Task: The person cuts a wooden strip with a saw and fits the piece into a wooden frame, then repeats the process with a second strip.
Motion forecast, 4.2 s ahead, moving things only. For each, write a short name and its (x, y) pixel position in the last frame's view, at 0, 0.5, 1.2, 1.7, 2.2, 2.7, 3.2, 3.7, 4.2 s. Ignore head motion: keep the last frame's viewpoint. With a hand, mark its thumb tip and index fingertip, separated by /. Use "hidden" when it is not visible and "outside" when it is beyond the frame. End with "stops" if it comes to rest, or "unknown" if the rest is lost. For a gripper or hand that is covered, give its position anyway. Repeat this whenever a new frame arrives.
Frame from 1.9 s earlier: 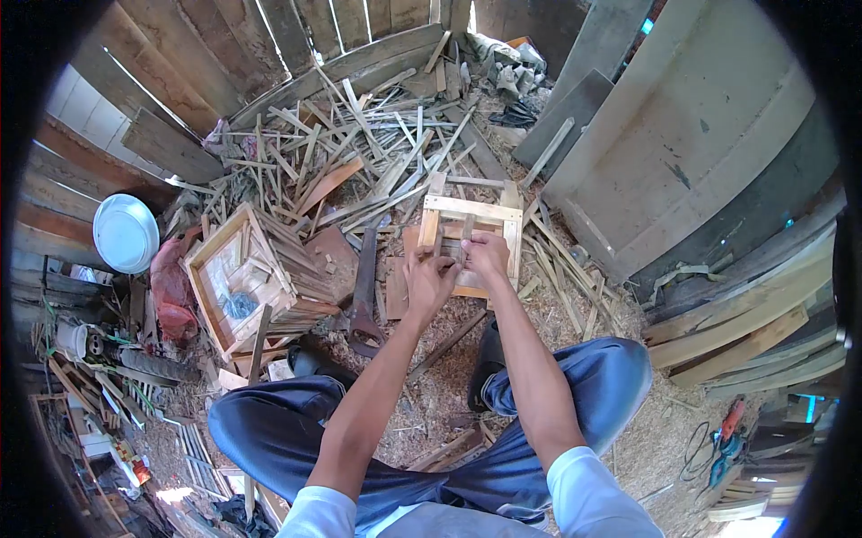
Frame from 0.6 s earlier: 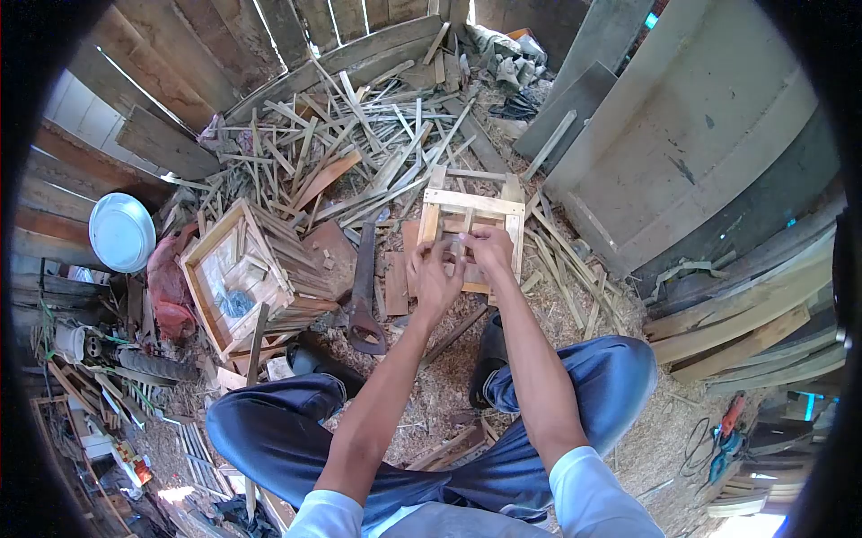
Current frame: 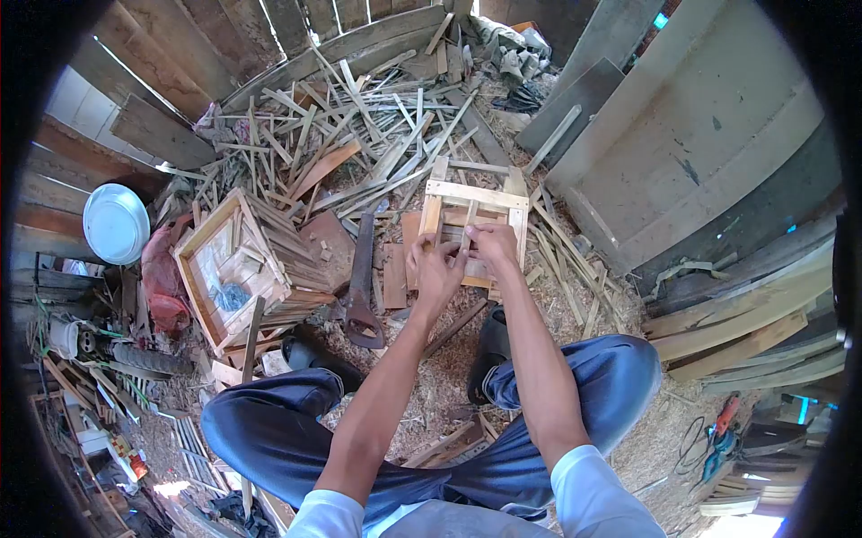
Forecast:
short wooden strip: (469, 225) (471, 226) (468, 225) (459, 225) (445, 228) stops
left hand: (466, 253)/(456, 244) (468, 255)/(460, 251) (464, 254)/(457, 254) (437, 228)/(414, 215) (430, 222)/(427, 224) stops
right hand: (467, 223)/(468, 226) (469, 226)/(474, 228) (467, 226)/(472, 223) (459, 224)/(465, 219) (443, 227)/(448, 222) (446, 224)/(453, 218) (443, 220)/(450, 215) (444, 222)/(449, 214) (439, 226)/(441, 228)

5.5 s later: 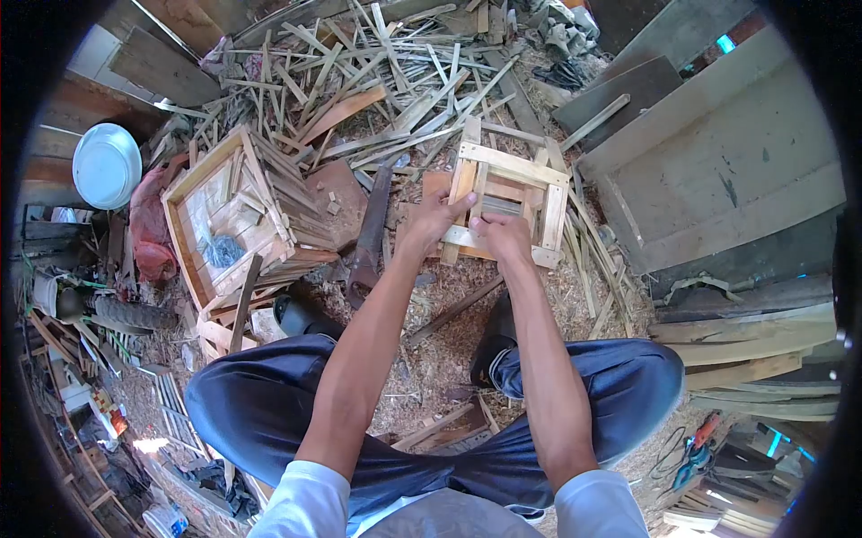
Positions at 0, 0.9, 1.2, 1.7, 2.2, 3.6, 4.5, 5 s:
small wooden frame: (509, 195) (501, 214) (505, 230) (469, 232) (435, 272) stops
short wooden strip: (478, 192) (466, 233) (466, 256) (463, 254) (438, 298) (424, 296) stops
left hand: (475, 191)/(464, 192) (471, 242)/(462, 222) (464, 254)/(455, 235) (427, 250)/(422, 238) (395, 288)/(394, 282) (427, 299)/(419, 284) (422, 296)/(415, 282) (424, 291)/(415, 277)
right hand: (470, 219)/(482, 218) (465, 263)/(470, 257) (464, 280)/(471, 271) (469, 267)/(472, 257) (440, 319)/(446, 313) (431, 311)/(433, 300) (427, 318)/(424, 308) (424, 317)/(428, 307)

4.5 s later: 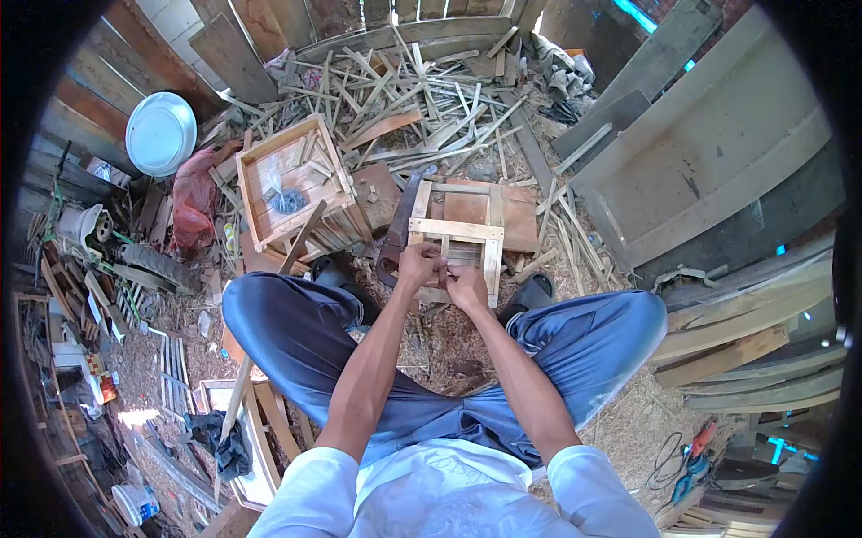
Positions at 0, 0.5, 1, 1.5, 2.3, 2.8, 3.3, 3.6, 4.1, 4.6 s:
left hand: (444, 258)/(439, 248) (445, 257)/(438, 248) (446, 254)/(441, 242) (445, 234)/(443, 215) (445, 234)/(445, 215) (447, 238)/(444, 216) (447, 238)/(444, 216) (446, 238)/(443, 216) (443, 239)/(440, 215) (417, 261)/(400, 252)

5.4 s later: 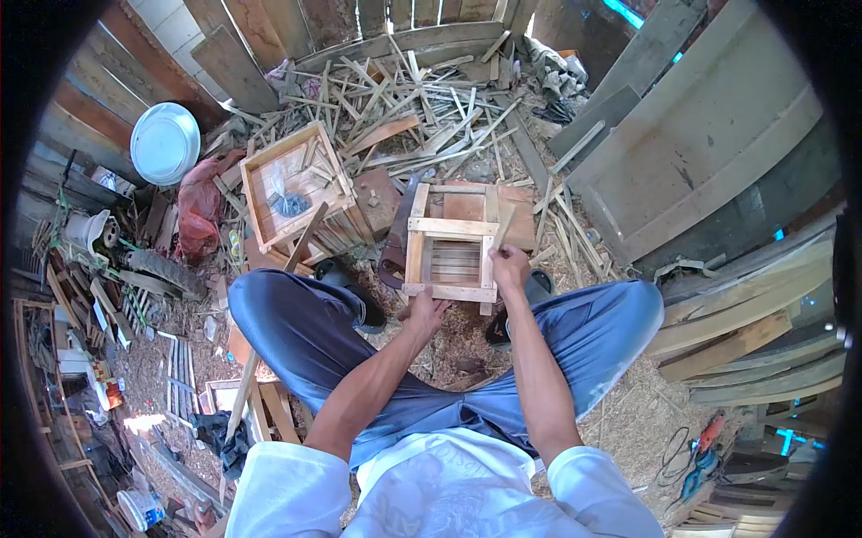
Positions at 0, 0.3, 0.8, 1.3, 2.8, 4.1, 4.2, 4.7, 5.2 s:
small wooden frame: (451, 247) (454, 237) (469, 209) (485, 218) (489, 219) (488, 225) (488, 225) (488, 220) (488, 217)
short wooden strip: (504, 229) (522, 222) (533, 210) (532, 211) (480, 224) (465, 233) (464, 233) (463, 230) (461, 225)
left hand: (424, 279)/(431, 281) (433, 262)/(424, 263) (450, 240)/(427, 238) (446, 243)/(436, 244) (457, 255)/(439, 239) (458, 261)/(438, 249) (458, 260)/(439, 248) (461, 257)/(440, 244) (461, 250)/(438, 238)
right hand: (489, 247)/(496, 246) (495, 238)/(494, 240) (516, 214)/(521, 220) (525, 228)/(534, 226) (478, 241)/(483, 238) (465, 251)/(468, 251) (465, 251)/(468, 251) (466, 242)/(466, 248) (463, 238)/(462, 242)

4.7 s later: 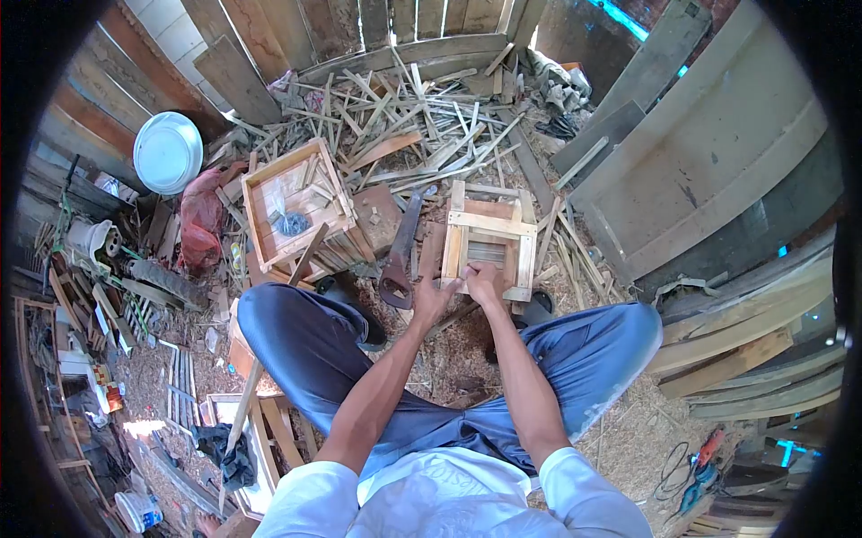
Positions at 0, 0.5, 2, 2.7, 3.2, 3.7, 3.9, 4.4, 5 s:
short wooden strip: (463, 252) (462, 247) (464, 241) (488, 246) (480, 246) (476, 246) (476, 245) (475, 249) (482, 238)
left hand: (461, 279)/(440, 266) (461, 273)/(439, 259) (461, 263)/(450, 256) (460, 267)/(447, 257) (461, 268)/(449, 261) (461, 269)/(449, 258) (461, 270)/(449, 260) (460, 269)/(443, 258) (472, 267)/(450, 241)
right hand: (467, 264)/(467, 270) (464, 260)/(463, 264) (461, 255)/(465, 259) (485, 259)/(489, 261) (479, 261)/(482, 263) (477, 263)/(481, 265) (473, 263)/(476, 264) (474, 266)/(477, 267) (478, 255)/(483, 256)

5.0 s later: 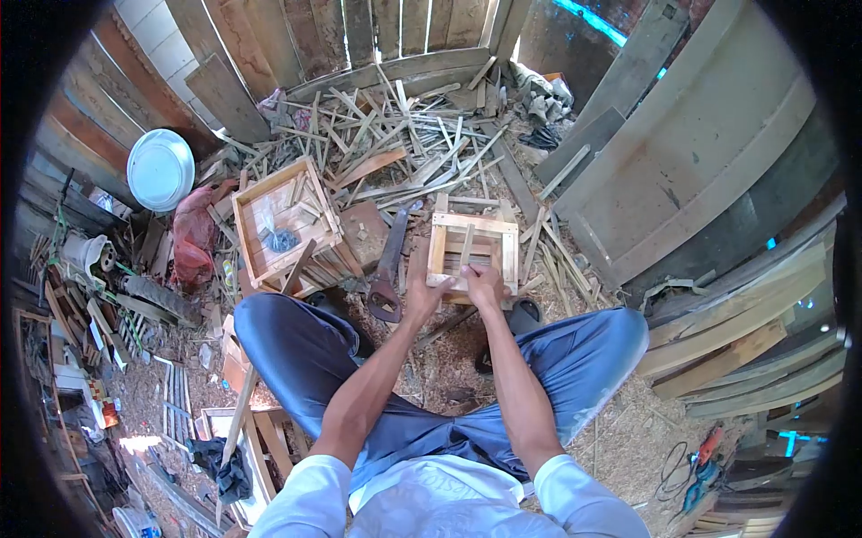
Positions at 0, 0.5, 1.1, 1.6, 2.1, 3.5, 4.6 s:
short wooden strip: (466, 250) (528, 238) (437, 222) (337, 252) (372, 250) (386, 314) (304, 247)
hand saw: (388, 264) (388, 264) (388, 264) (388, 264) (388, 264) (389, 267) (363, 196)
left hand: (456, 278)/(434, 254) (458, 261)/(443, 233) (351, 242)/(347, 236) (287, 298)/(284, 294) (296, 298)/(287, 288) (377, 305)/(380, 306) (296, 258)/(295, 257)
right hand: (462, 267)/(467, 267) (513, 255)/(515, 255) (436, 231)/(442, 225) (341, 264)/(347, 267) (369, 259)/(370, 253) (397, 317)/(405, 283) (371, 223)/(385, 224)

